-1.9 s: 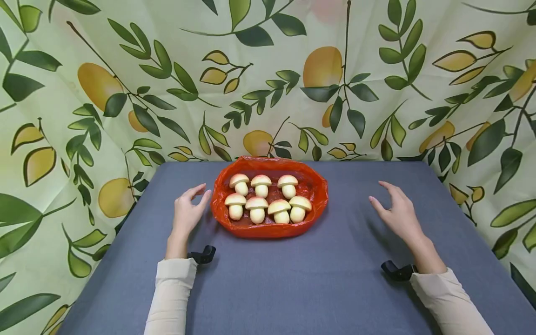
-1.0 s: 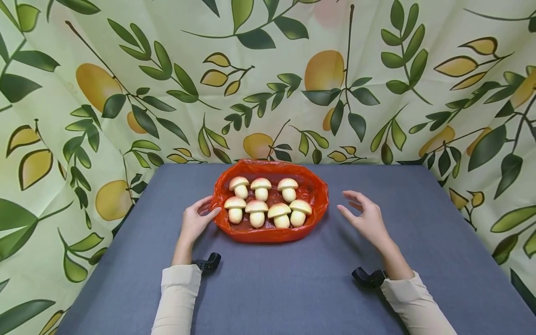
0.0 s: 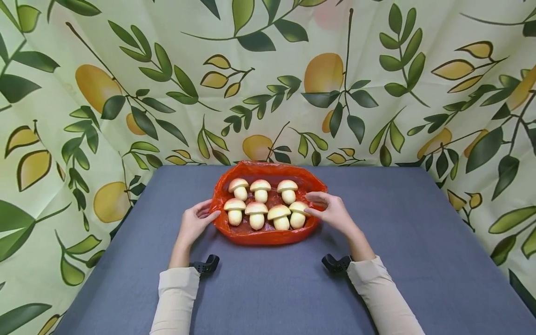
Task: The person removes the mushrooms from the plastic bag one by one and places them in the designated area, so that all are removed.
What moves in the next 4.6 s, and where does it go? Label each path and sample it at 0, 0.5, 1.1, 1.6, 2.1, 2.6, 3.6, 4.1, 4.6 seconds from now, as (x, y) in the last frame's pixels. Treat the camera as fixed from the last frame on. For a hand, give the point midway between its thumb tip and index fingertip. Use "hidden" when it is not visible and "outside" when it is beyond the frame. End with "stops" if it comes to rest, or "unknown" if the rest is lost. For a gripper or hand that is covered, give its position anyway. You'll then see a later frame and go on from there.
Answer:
cream mushroom with reddish cap: (299, 213) (299, 213) (299, 214) (301, 212) (304, 207) (316, 197) (343, 193) stops
right hand: (308, 205) (302, 206) (304, 209) (306, 207) (310, 203) (321, 193) (350, 188) stops

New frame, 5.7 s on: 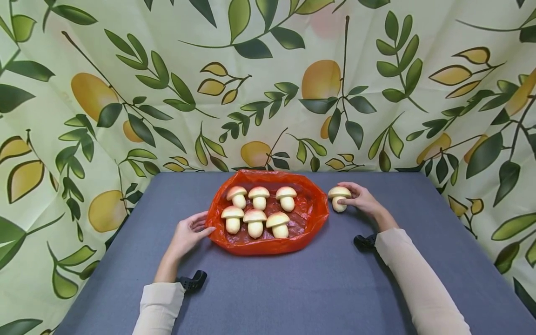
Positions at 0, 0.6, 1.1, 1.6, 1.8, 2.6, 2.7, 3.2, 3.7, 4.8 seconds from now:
right hand: (342, 194) (343, 193) (347, 192) (358, 189) (360, 191) (330, 210) (325, 211) (306, 214) (293, 215) (279, 217)

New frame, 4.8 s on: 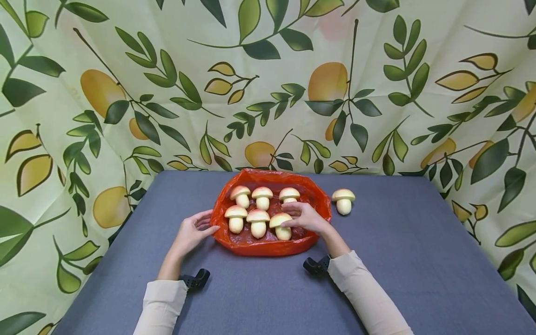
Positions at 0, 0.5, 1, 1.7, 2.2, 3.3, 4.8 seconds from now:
cream mushroom with reddish cap: (281, 225) (282, 225) (283, 224) (284, 217) (292, 216) (319, 217) (343, 216)
right hand: (283, 217) (281, 222) (282, 220) (284, 213) (293, 212) (321, 212) (348, 210)

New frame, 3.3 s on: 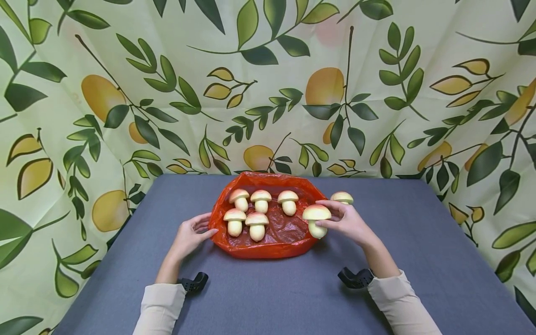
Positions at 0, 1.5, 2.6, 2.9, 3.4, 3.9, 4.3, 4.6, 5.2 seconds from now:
cream mushroom with reddish cap: (317, 220) (341, 218) (357, 215) (360, 214) (363, 213) (366, 210) (366, 208) stops
right hand: (319, 214) (346, 213) (363, 209) (365, 209) (368, 208) (370, 205) (370, 203) stops

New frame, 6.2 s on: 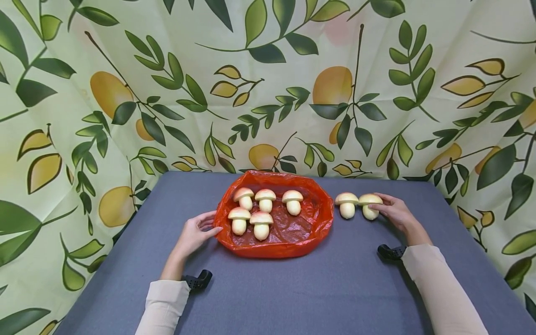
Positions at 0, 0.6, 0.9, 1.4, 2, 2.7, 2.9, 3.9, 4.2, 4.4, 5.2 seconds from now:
right hand: (375, 199) (384, 201) (391, 204) (392, 211) (370, 221) (341, 232) (333, 233) (308, 234) (302, 230) (297, 227) (278, 222)

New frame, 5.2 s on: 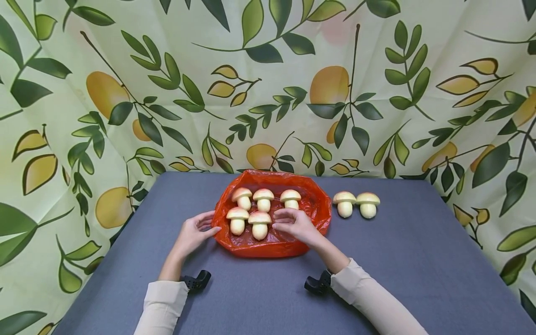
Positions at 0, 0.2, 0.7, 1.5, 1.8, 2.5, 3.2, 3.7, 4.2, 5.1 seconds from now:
cream mushroom with reddish cap: (260, 224) (260, 224) (260, 224) (259, 224) (260, 223) (261, 223) (262, 222) (266, 225) (274, 227) (298, 223)
right hand: (276, 222) (272, 221) (268, 220) (263, 221) (264, 220) (265, 219) (267, 217) (271, 220) (279, 223) (304, 218)

